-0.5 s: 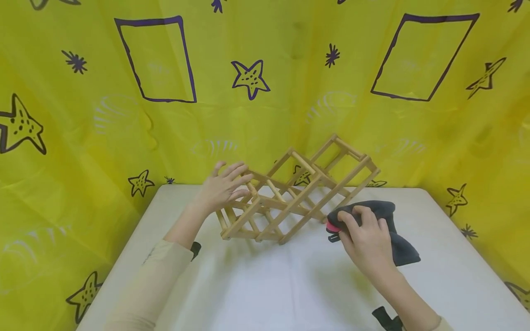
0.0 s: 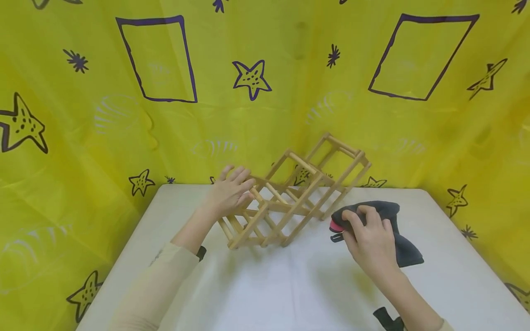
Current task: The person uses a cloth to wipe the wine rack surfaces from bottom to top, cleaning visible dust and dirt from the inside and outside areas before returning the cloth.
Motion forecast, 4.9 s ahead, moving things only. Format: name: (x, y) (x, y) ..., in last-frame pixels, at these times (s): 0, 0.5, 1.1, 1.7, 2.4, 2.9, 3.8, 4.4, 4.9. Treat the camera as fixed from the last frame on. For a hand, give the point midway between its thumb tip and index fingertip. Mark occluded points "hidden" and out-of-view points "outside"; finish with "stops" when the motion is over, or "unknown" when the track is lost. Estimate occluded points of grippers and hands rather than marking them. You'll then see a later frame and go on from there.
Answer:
wooden lattice wine rack: (292, 196) (292, 203) (295, 215) (296, 219) (298, 222) (302, 220) (302, 219) (294, 217) (288, 220)
dark gray and pink cloth: (378, 231) (381, 234) (393, 235) (398, 234) (416, 229) (417, 229) (413, 229) (424, 229) (428, 238)
left hand: (257, 190) (263, 205) (283, 223) (286, 229) (291, 234) (304, 235) (295, 232) (316, 235) (321, 233)
right hand: (351, 224) (353, 226) (365, 225) (369, 224) (379, 221) (382, 220) (380, 219) (391, 217) (395, 224)

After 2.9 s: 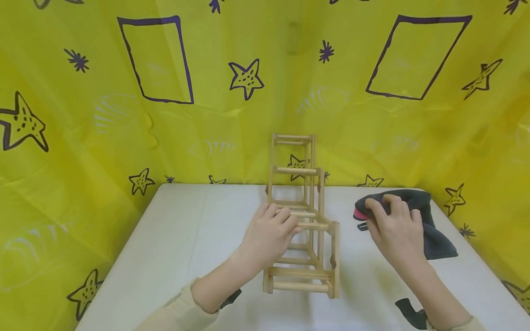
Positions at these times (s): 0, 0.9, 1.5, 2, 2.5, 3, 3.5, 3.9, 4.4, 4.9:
wooden lattice wine rack: (296, 213) (296, 212) (289, 210) (283, 213) (283, 212) (276, 211) (263, 208) stops
dark gray and pink cloth: (408, 221) (405, 221) (415, 221) (419, 229) (421, 229) (424, 230) (423, 229) (423, 230) (421, 238) (388, 249)
left hand: (298, 228) (289, 224) (310, 227) (315, 225) (265, 190) (264, 195) (265, 204) (272, 207) (275, 206) (277, 207)
right hand: (374, 213) (373, 212) (383, 210) (387, 216) (388, 216) (392, 216) (391, 216) (391, 216) (391, 226) (362, 245)

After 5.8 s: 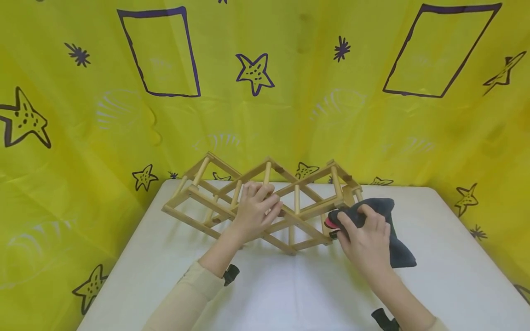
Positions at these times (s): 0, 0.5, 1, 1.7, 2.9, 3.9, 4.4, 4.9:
dark gray and pink cloth: (373, 228) (375, 238) (372, 240) (377, 244) (369, 233) (424, 210) (383, 187) (371, 180)
right hand: (345, 223) (349, 227) (345, 229) (350, 233) (344, 225) (393, 198) (355, 189) (345, 185)

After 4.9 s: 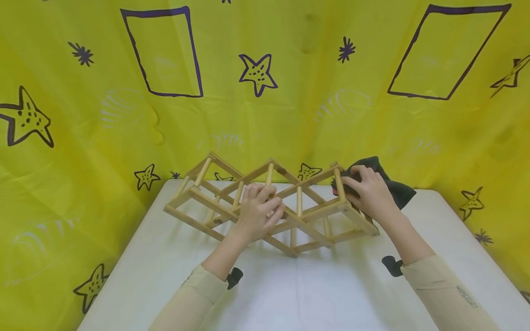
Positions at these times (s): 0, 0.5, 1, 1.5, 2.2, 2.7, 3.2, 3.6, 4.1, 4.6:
wooden lattice wine rack: (270, 204) (270, 204) (270, 204) (270, 204) (270, 204) (270, 204) (270, 204) (273, 203) (290, 201) (299, 199)
dark gray and pink cloth: (374, 183) (374, 184) (387, 192) (379, 188) (384, 194) (379, 186) (392, 193) (425, 202) (430, 230) (389, 237)
left hand: (286, 206) (286, 205) (286, 205) (286, 205) (286, 206) (285, 206) (287, 206) (290, 206) (312, 204) (316, 200)
right hand: (348, 188) (344, 186) (354, 188) (350, 182) (356, 183) (351, 178) (365, 183) (388, 187) (388, 216) (354, 229)

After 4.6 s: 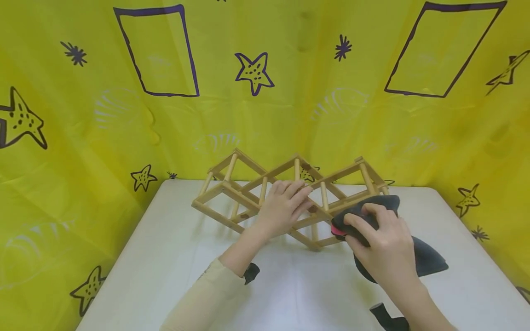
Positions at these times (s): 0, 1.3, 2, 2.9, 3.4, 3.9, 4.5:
dark gray and pink cloth: (386, 235) (333, 217) (339, 224) (343, 227) (337, 223) (343, 227) (359, 192)
left hand: (314, 199) (250, 194) stops
right hand: (352, 228) (303, 214) (311, 218) (314, 222) (312, 218) (317, 222) (330, 186)

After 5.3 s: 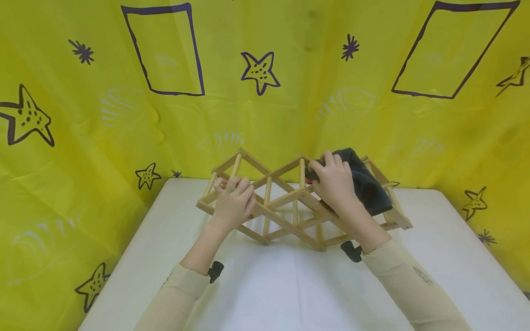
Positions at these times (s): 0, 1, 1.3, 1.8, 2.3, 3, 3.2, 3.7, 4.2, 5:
dark gray and pink cloth: (351, 179) (340, 177) (341, 178) (342, 181) (342, 181) (343, 180) (343, 181) (347, 177) (353, 174) (371, 230)
right hand: (317, 175) (311, 168) (311, 169) (317, 173) (314, 168) (315, 171) (316, 171) (319, 163) (320, 155) (336, 212)

